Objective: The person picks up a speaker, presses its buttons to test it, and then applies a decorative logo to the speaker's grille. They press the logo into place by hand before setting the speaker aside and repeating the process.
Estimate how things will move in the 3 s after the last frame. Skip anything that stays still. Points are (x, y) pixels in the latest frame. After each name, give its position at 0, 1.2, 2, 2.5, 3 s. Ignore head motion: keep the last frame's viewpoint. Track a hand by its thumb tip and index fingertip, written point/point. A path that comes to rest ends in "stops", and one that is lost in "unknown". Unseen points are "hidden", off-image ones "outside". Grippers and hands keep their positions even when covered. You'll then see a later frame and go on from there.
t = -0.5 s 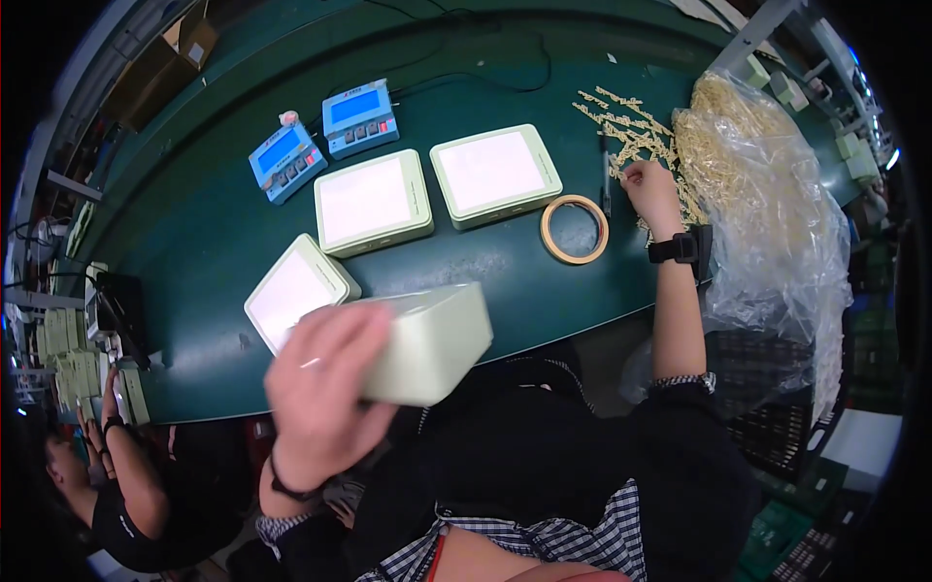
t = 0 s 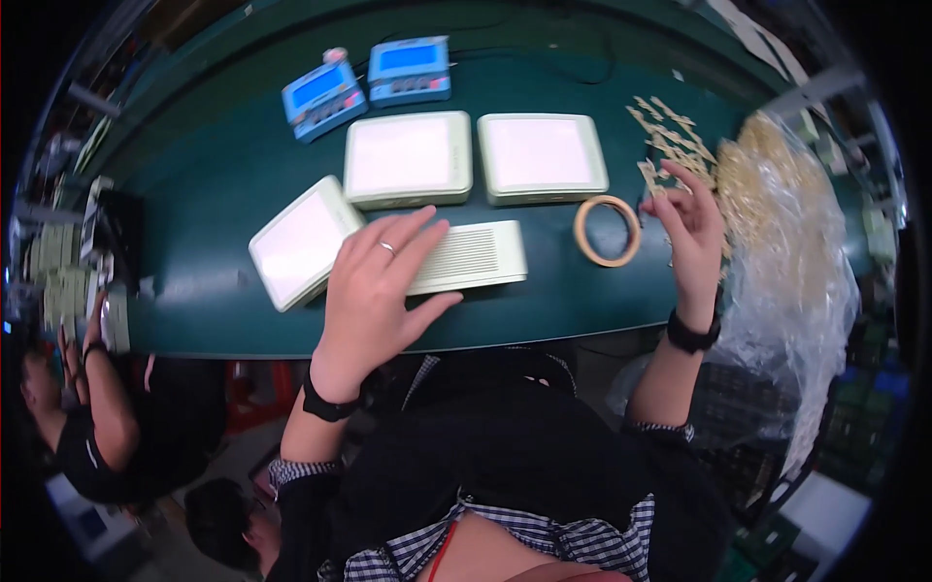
pale green speaker: (454, 258) (434, 256) (470, 262) (454, 259) (449, 261)
gold script logo: (651, 178) (448, 251) (505, 273) (461, 256) (459, 260)
left hand: (440, 288)/(441, 220) (412, 282)/(371, 223) (467, 319)/(452, 219) (443, 306)/(439, 230) (443, 304)/(437, 230)
right hand: (657, 196)/(650, 176) (483, 256)/(457, 240) (521, 273)/(506, 249) (488, 250)/(472, 240) (488, 259)/(468, 247)

